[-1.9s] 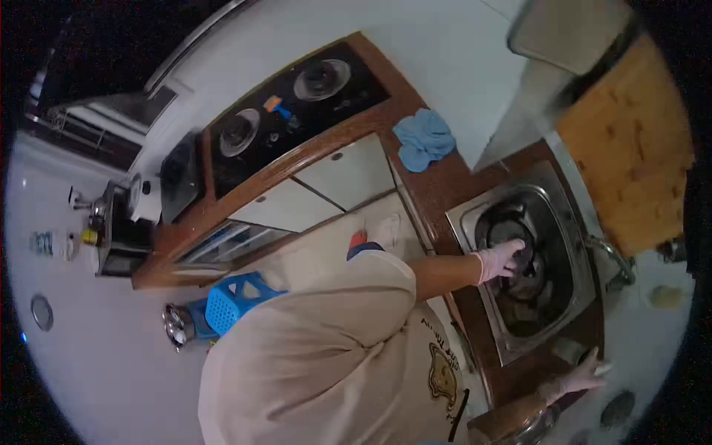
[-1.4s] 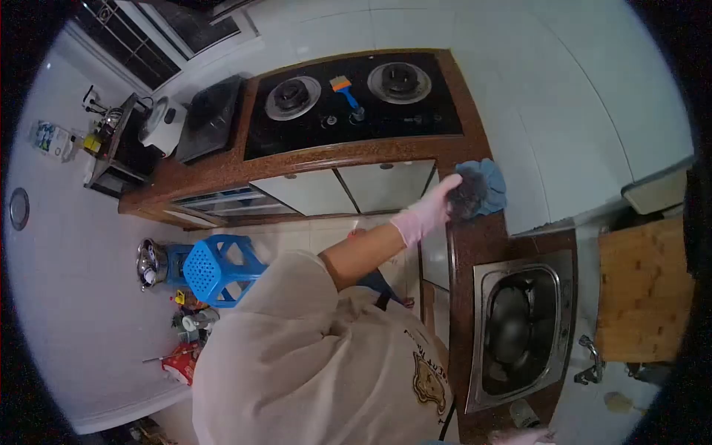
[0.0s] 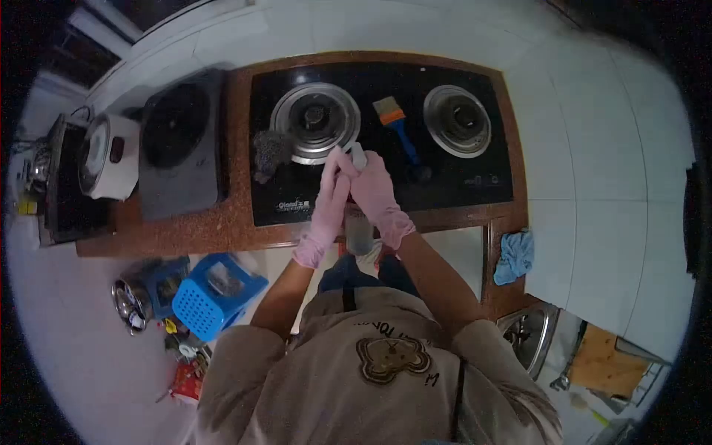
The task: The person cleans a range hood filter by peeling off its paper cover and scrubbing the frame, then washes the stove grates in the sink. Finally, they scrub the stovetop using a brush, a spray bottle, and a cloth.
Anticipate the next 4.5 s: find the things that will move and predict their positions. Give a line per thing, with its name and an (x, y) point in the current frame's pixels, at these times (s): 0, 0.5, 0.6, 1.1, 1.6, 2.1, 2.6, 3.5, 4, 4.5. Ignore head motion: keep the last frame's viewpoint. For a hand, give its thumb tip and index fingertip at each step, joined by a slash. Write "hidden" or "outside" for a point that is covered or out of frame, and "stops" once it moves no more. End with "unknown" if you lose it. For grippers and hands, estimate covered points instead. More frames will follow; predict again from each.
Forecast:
spray bottle with white trigger: (357, 211) (361, 192) (360, 195) (424, 206) (506, 278) (543, 315) (541, 308) stops
blue and orange brush: (396, 125) (396, 125) (399, 126) (387, 118) (488, 243) (527, 303) stops
white cloth: hidden hidden hidden hidden hidden (529, 391) (501, 380) (518, 384) (550, 382) (549, 381)
left hand: (342, 179)/(338, 156) (366, 190)/(359, 170) (360, 188)/(354, 167) (428, 207)/(428, 166) (509, 288)/(517, 247) (535, 329)/(551, 312) (530, 318)/(545, 296) (496, 280)/(500, 262) (525, 361)/(529, 358) (542, 349)/(534, 349)
right hand: (341, 160)/(357, 160) (393, 144)/(394, 133) (419, 147)/(419, 145) (406, 147)/(406, 142) (487, 283)/(486, 278) (515, 317)/(511, 314) (503, 372)/(503, 371) (511, 393)/(511, 393) (543, 382)/(544, 381) (544, 387)/(549, 379)

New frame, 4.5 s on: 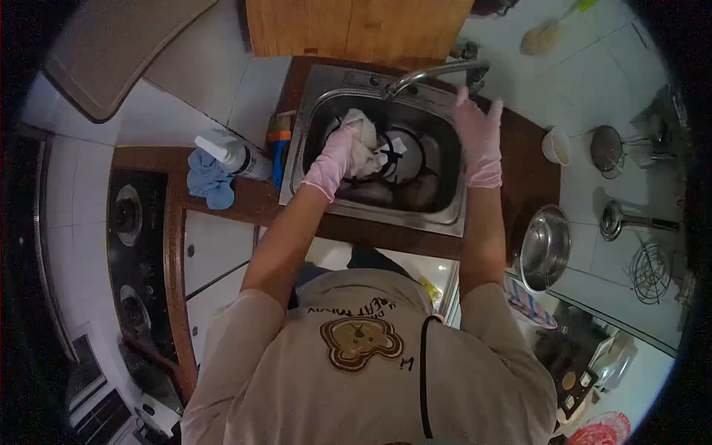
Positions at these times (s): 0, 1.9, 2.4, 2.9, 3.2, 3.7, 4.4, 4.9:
white cloth: (360, 145) (344, 126) (358, 142) (342, 127) (356, 127) (347, 138) (341, 164) (396, 134)
left hand: (358, 121)/(366, 130) (375, 121)/(380, 120) (333, 125)/(360, 121) (354, 126)/(370, 121) (362, 131)/(373, 129) (339, 116)/(340, 119) (332, 98)/(333, 95) (410, 139)/(402, 138)
right hand: (484, 102)/(465, 91) (355, 127)/(356, 130) (383, 133)/(384, 126) (348, 133)/(354, 131) (365, 123)/(373, 133) (369, 122)/(364, 113) (351, 163)/(362, 163) (395, 131)/(394, 131)

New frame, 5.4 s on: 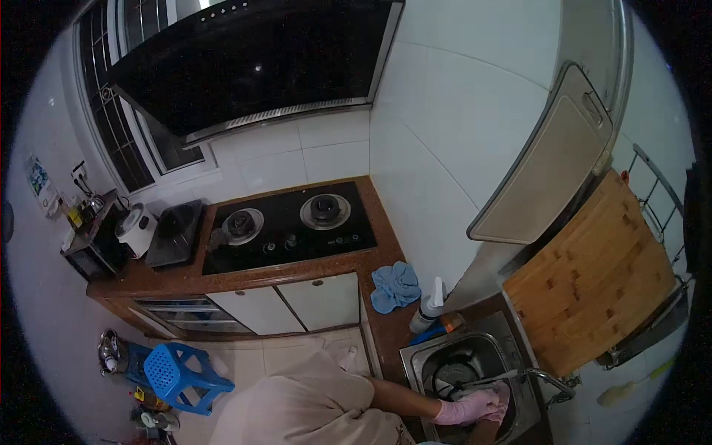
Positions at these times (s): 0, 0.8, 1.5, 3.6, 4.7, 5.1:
white cloth: (497, 395) (498, 377) (493, 383) (487, 399) (468, 412) (413, 353)
left hand: (498, 408)/(496, 403) (492, 396)/(494, 389) (493, 407)/(494, 403) (503, 388)/(508, 377) (468, 412)/(467, 415) (398, 341)/(410, 341)
right hand: (490, 382)/(491, 381) (491, 369)/(492, 370) (494, 373)/(498, 374) (514, 400)/(513, 379) (495, 405)/(489, 399) (423, 355)/(432, 342)

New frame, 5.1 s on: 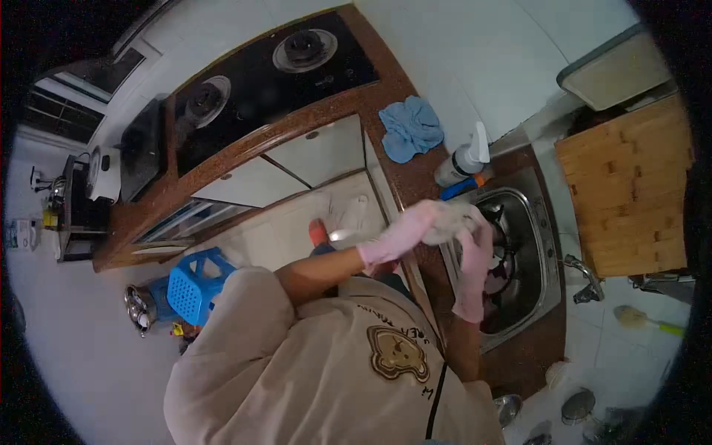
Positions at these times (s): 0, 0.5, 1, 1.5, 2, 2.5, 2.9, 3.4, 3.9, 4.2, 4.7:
steel wool scrubber: (184, 130) (184, 130) (184, 130) (194, 116) (185, 113) (187, 117) (186, 118) (196, 119) (211, 99) (220, 87) (238, 68)
spray bottle with white trigger: (464, 161) (464, 161) (464, 161) (458, 160) (387, 97) (214, 112) (210, 124) (232, 130) (241, 103) (248, 87) (250, 75)
white cloth: (449, 221) (188, 145) (167, 153) stops
left hand: (433, 209)/(446, 207) (160, 158)/(173, 143) (170, 151)/(166, 153) (201, 118)/(196, 112) (195, 115)/(193, 107) (194, 118)/(193, 111) (194, 123)/(193, 112) (203, 124)/(200, 113) (242, 76)/(229, 71) (240, 75)/(223, 68) (249, 80)/(246, 67)
right hand: (465, 228)/(473, 209) (246, 151)/(244, 141) (440, 164)/(465, 160) (457, 125)/(472, 131) (371, 54)/(392, 35) (205, 91)/(206, 78) (192, 113)/(194, 106) (209, 115)/(222, 111) (224, 85)/(233, 85) (234, 68)/(240, 65) (238, 57)/(240, 53)

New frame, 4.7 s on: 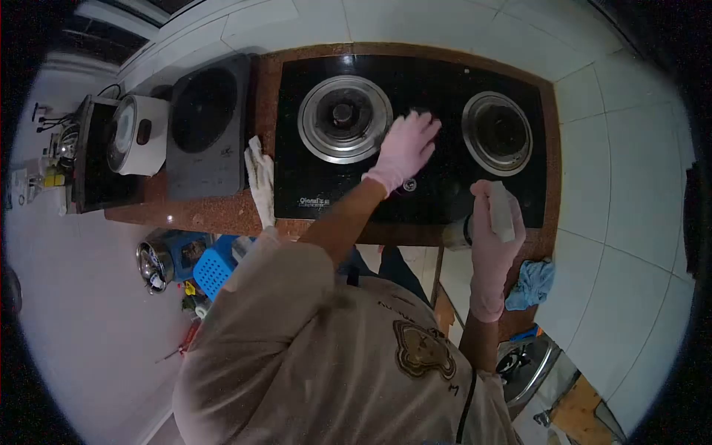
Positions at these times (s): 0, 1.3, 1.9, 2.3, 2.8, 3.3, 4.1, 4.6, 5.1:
steel wool scrubber: (418, 117) (307, 90) (310, 99) (302, 112) (315, 145) hidden hidden hidden (288, 61)
spray bottle with white trigger: (475, 226) (426, 236) (464, 241) (474, 247) (472, 246) (478, 243) (482, 209) (459, 202) (432, 203)
left hand: (426, 147)/(430, 123) (314, 108)/(321, 87) (309, 112)/(321, 101) (305, 127)/(313, 111) (330, 167)/(327, 142) (406, 91)/(375, 75) (418, 85)/(422, 61) (387, 63)/(394, 50) (300, 67)/(286, 57)
right hand: (480, 195)/(484, 186) (443, 202)/(441, 191) (491, 217)/(493, 207) (502, 226)/(504, 215) (499, 223)/(503, 211) (499, 224)/(505, 209) (498, 191)/(504, 173) (482, 189)/(487, 169) (459, 188)/(462, 169)

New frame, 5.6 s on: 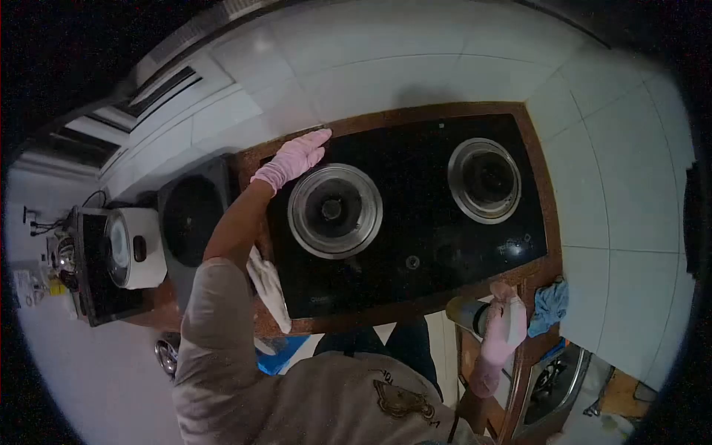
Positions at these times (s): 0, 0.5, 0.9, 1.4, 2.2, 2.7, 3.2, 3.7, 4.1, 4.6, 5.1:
steel wool scrubber: (319, 137) (492, 103) (494, 101) (514, 103) (552, 178) (551, 232) (512, 232) (496, 244) (480, 256) (392, 153) (341, 117)
spray bottle with white trigger: (477, 317) (534, 291) (560, 273) (571, 269) (583, 277) (571, 225) (541, 171) (490, 148) (360, 218) (285, 288) (287, 292)
left hand: (323, 150)/(329, 132) (499, 123)/(497, 105) (500, 122)/(500, 107) (519, 116)/(518, 106) (554, 200)/(552, 170) (554, 241)/(560, 219) (515, 248)/(525, 221) (512, 241)/(486, 195) (410, 231)/(381, 208) (317, 277)/(279, 265) (318, 280)/(277, 268)
right hand: (507, 311)/(506, 296) (546, 279)/(546, 275) (569, 262)/(569, 256) (577, 262)/(577, 259) (591, 251)/(592, 245) (568, 179)/(566, 187) (520, 124)/(518, 123) (472, 136)/(476, 128) (483, 229)/(474, 212) (396, 166)/(386, 138) (334, 138)/(324, 129)

